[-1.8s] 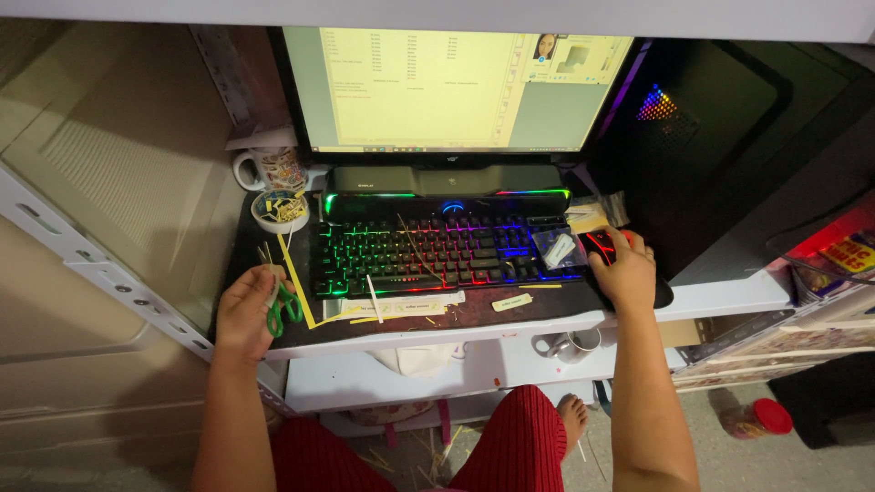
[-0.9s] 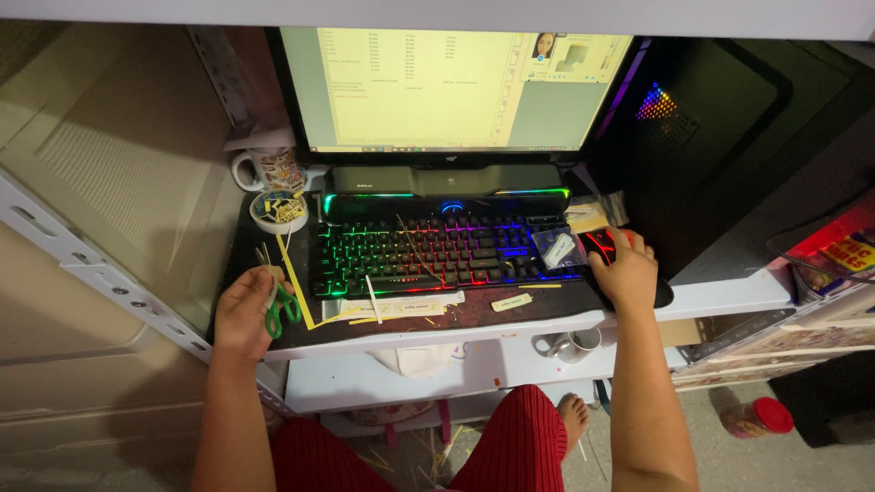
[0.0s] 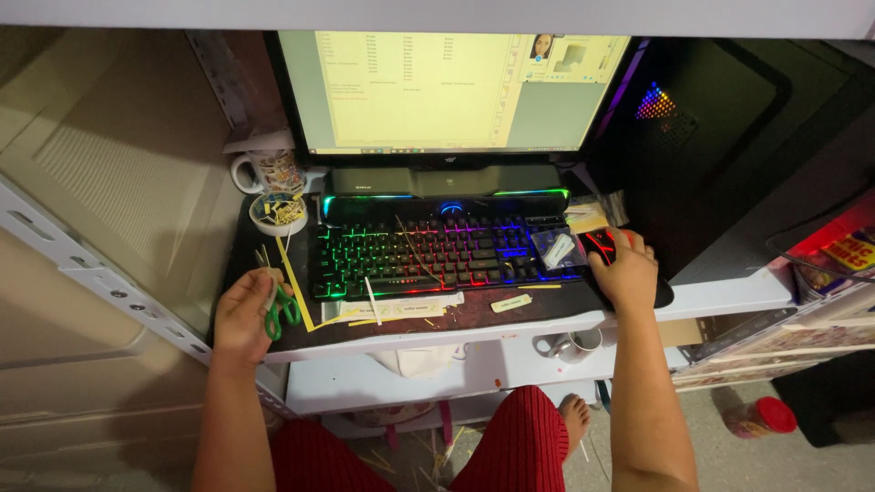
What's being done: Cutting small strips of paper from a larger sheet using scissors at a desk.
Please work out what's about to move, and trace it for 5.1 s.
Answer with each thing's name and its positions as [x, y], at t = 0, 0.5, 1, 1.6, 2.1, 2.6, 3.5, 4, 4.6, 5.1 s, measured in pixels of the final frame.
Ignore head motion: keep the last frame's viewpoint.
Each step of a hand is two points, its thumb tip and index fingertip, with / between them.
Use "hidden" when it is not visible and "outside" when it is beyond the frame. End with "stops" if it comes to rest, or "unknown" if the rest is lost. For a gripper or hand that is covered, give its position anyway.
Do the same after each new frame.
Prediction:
green-handled scissors: [279, 301] [279, 302] [280, 303] [279, 300] [275, 299] [306, 386] [424, 395] [439, 406] [467, 394] [462, 420]
small printed paper label: hidden hidden hidden [275, 274] [273, 274] [314, 302] [428, 379] [424, 345] [435, 354] [423, 357]
black backlit computer mouse: [607, 249] [608, 249] [609, 250] [610, 253] [605, 252] [608, 256] [601, 271] stops
left hand: [264, 277]/[275, 275] [265, 275]/[276, 275] [266, 274]/[275, 275] [268, 278]/[278, 276] [262, 274]/[271, 273] [293, 352]/[308, 357] [418, 375]/[421, 380] [416, 342]/[421, 334] [424, 356]/[430, 355] [433, 390]/[429, 370]
right hand: [590, 254]/[609, 231] [591, 253]/[610, 231] [591, 252]/[609, 228] [591, 253]/[605, 228] [591, 252]/[605, 229] [596, 255]/[618, 226] [434, 414]/[412, 407] [447, 440]/[420, 394] [462, 417]/[455, 383] [454, 476]/[439, 395]

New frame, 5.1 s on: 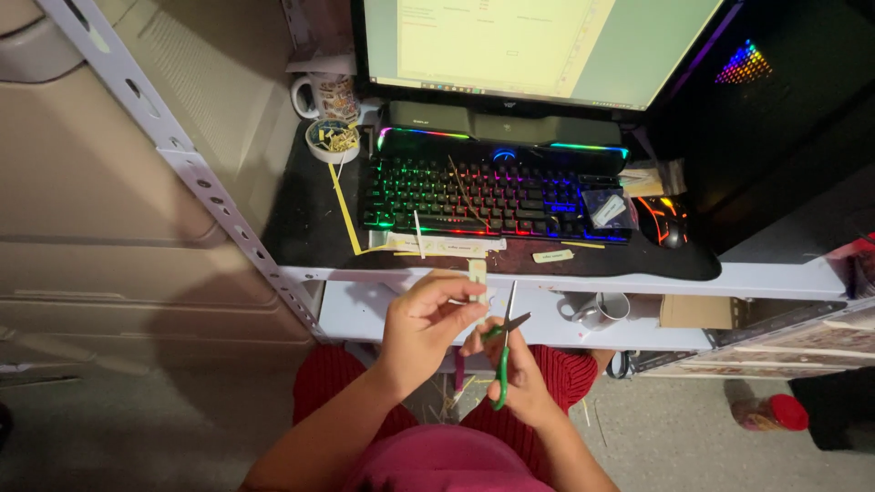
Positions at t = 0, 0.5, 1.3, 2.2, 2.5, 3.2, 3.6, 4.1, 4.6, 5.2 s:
small printed paper label: [477, 279] [474, 295] [474, 307] [472, 304] [472, 305] [472, 305] [469, 304] [468, 306] [469, 303] [474, 300]
left hand: [482, 310]/[481, 291] [481, 314]/[447, 267] [482, 320]/[449, 275] stops
right hand: [492, 390]/[482, 321] [496, 411]/[465, 337] [490, 404]/[473, 324] [487, 399]/[465, 325] [487, 399]/[466, 324] [482, 397]/[465, 325] stops

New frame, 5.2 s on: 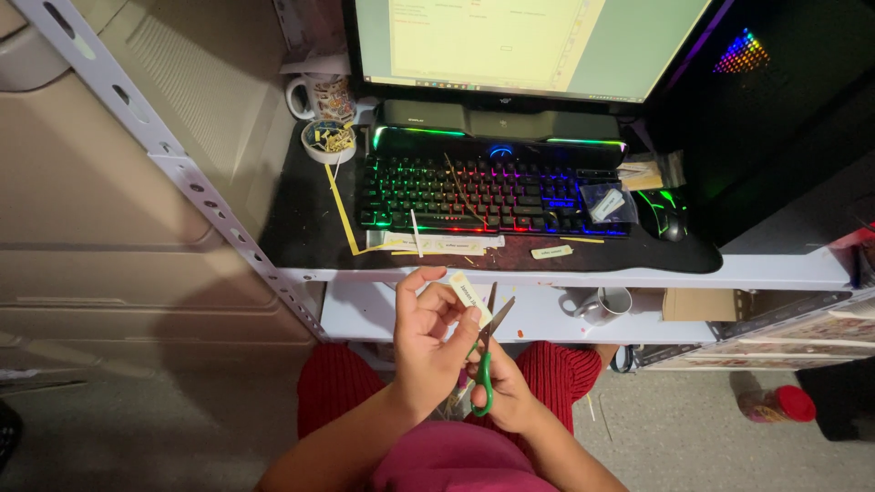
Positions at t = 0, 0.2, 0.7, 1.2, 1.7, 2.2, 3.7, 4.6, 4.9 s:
green-handled scissors: [485, 346] [484, 346] [481, 345] [477, 347] [491, 339] [552, 304] [490, 347] stops
small printed paper label: [470, 298] [470, 296] [471, 293] [471, 291] [460, 289] [463, 317] [476, 332] stops
left hand: [473, 312]/[445, 276] [473, 311]/[444, 274] [471, 309]/[443, 273] [469, 308]/[442, 274] [458, 302]/[442, 270] [479, 327]/[467, 307] [475, 329]/[464, 337] stops
right hand: [478, 396]/[457, 325] [477, 396]/[458, 323] [476, 397]/[457, 324] [472, 398]/[455, 326] [474, 374]/[465, 334] [498, 325]/[544, 285] [485, 395]/[457, 328] [485, 395]/[456, 340] [483, 392]/[455, 329]

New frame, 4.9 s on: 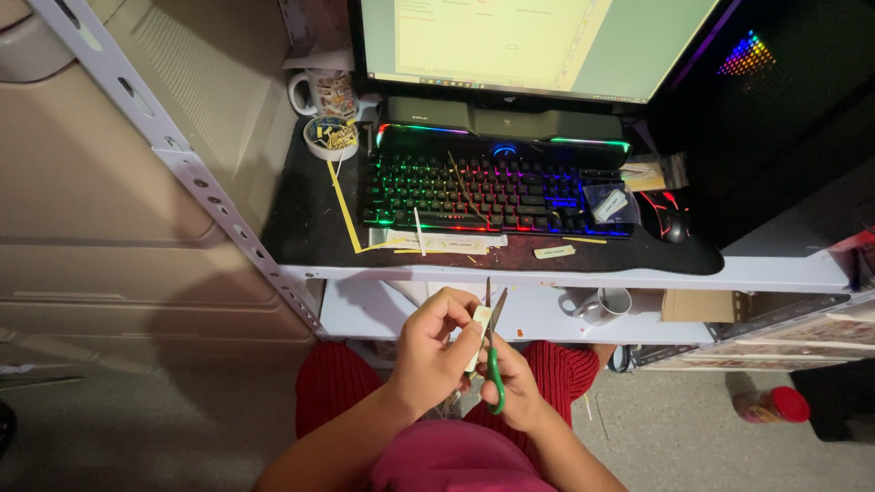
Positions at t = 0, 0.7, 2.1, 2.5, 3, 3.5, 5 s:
green-handled scissors: [491, 344] [490, 343] [489, 343] [489, 343] [489, 343] [490, 343] [537, 359]
left hand: [479, 324]/[467, 334] [473, 324]/[463, 332] [473, 321]/[464, 331] [473, 321]/[462, 331] [472, 319]/[461, 327] [467, 316]/[459, 323] [556, 248]/[553, 252]
right hand: [487, 390]/[459, 327] [489, 388]/[459, 330] [490, 384]/[460, 349] [490, 385]/[469, 365] [492, 385]/[466, 357] [493, 384]/[467, 359] [529, 386]/[513, 359]

